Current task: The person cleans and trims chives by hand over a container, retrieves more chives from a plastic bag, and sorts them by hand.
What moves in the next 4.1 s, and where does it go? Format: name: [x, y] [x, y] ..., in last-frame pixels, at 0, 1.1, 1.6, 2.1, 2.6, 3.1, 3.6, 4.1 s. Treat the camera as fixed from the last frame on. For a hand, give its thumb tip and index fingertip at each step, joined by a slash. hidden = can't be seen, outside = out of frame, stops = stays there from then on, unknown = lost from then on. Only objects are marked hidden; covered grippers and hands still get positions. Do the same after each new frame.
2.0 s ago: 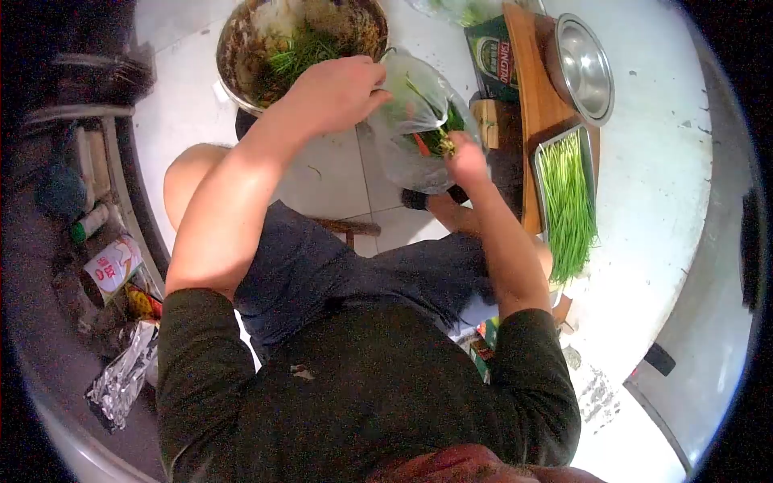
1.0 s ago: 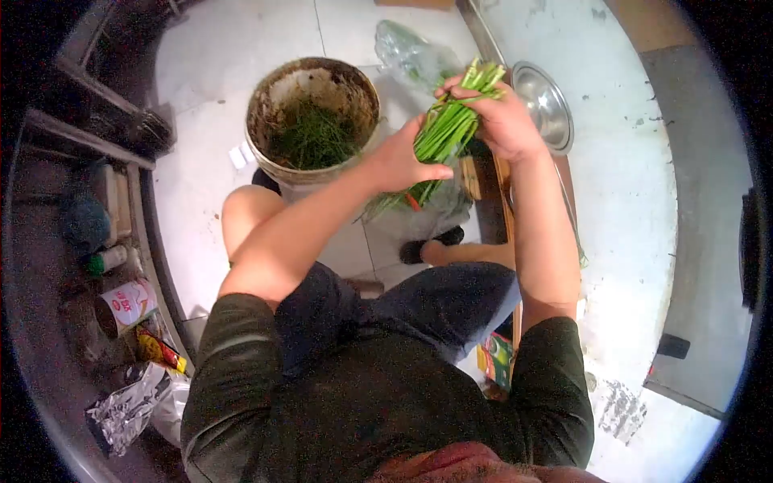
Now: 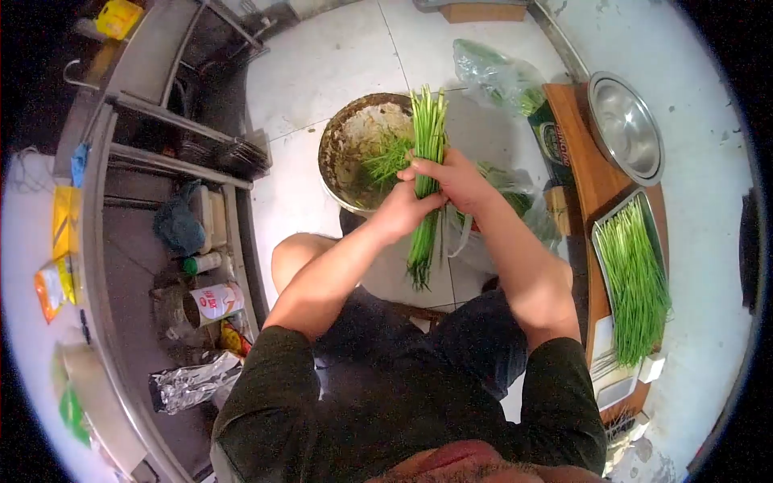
large bunch of chives: [426, 175] [435, 163] [517, 142] [540, 160] [459, 163] [454, 162] [449, 173] [457, 157]
left hand: [441, 193]/[438, 182] [381, 119]/[387, 119] [354, 109]/[359, 108] [369, 127]/[375, 112] [416, 143]/[424, 124] [409, 138]/[418, 122] [398, 139]/[406, 127] [412, 131]/[415, 136]
right hand: [415, 164]/[410, 155] [428, 143]/[424, 137] [529, 109]/[526, 105] [555, 117]/[552, 111] [430, 147]/[437, 130] [429, 150]/[435, 136] [432, 146]/[423, 140] [437, 145]/[437, 142]

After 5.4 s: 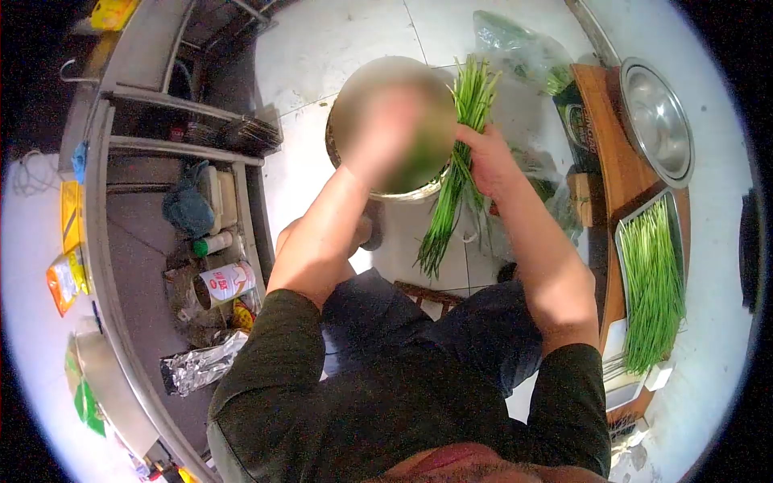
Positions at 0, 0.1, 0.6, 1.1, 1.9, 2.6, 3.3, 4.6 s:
large bunch of chives: [463, 155] [461, 154] [464, 153] [464, 151] [458, 155] [453, 155] [465, 190] [485, 145]
left hand: [418, 105]/[421, 112] [415, 106]/[418, 113] [411, 101]/[409, 101] [411, 104]/[405, 116] [424, 106]/[428, 117] [410, 97]/[414, 100] [439, 105]/[437, 106] [397, 85]/[403, 90]
right hand: [447, 124]/[446, 121] [441, 128]/[441, 122] [448, 126]/[445, 127] [446, 122]/[444, 121] [442, 126]/[438, 126] [431, 139]/[435, 131] [432, 148]/[444, 133] [473, 109]/[476, 105]

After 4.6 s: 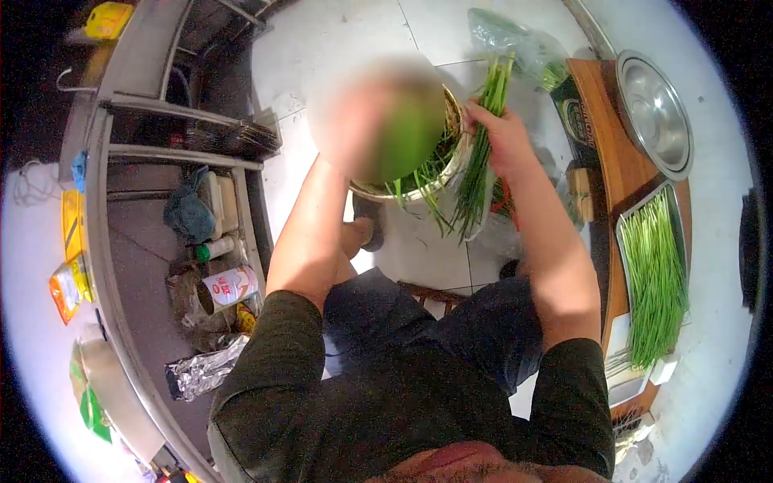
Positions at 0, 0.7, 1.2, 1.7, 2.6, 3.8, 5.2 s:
large bunch of chives: [482, 142] [451, 142] [445, 134] [463, 147] [462, 148] [460, 143] [468, 143]
few chive stalks: hidden [395, 143] [385, 170] [362, 151] [377, 153] [383, 158] [378, 152]
left hand: [392, 86]/[398, 90] [417, 92]/[416, 102] [418, 113]/[413, 110] [387, 92]/[376, 100] [415, 125]/[411, 131] [418, 128]/[412, 126] [410, 105]/[405, 111]
right hand: [469, 107]/[472, 103] [425, 138]/[433, 125] [434, 140]/[443, 122] [441, 133]/[444, 126] [434, 145]/[440, 136] [442, 138]/[446, 125] [442, 126]/[448, 121]

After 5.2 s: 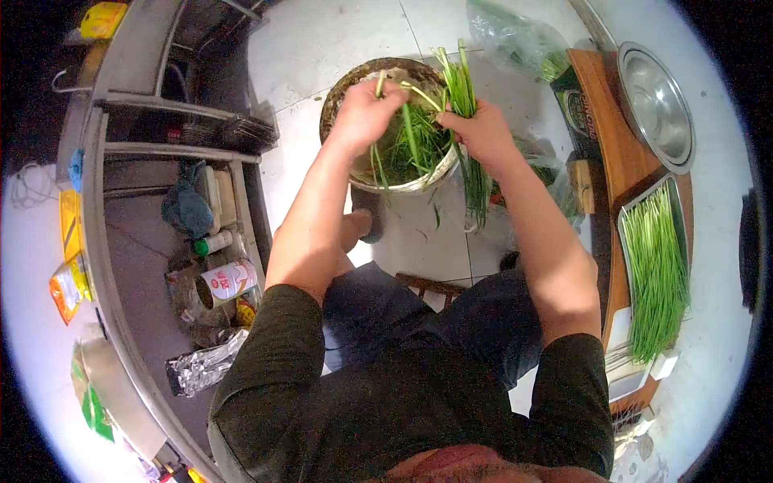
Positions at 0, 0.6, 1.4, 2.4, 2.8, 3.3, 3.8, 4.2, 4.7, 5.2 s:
large bunch of chives: [466, 133] [458, 135] [466, 173] [458, 144] [463, 141] [467, 143] [459, 138] stops
few chive stalks: [374, 142] [396, 142] hidden hidden hidden hidden [396, 168] [397, 168] [385, 147] [393, 148]
left hand: [406, 94]/[402, 100] [418, 84]/[423, 96] [427, 94]/[420, 99] [422, 92]/[415, 99] [421, 104]/[423, 102] [390, 105]/[395, 73] [430, 101]/[421, 99] [419, 101]/[410, 109] [387, 76]/[391, 81] [416, 91]/[419, 98]
right hand: [439, 115]/[446, 111] [429, 125]/[436, 120] [425, 133]/[436, 119] [429, 119]/[431, 106] [435, 115]/[438, 109] [441, 120]/[443, 113] [434, 120]/[433, 116] [435, 120]/[436, 120] [440, 114]/[436, 117] [439, 108]/[432, 112]

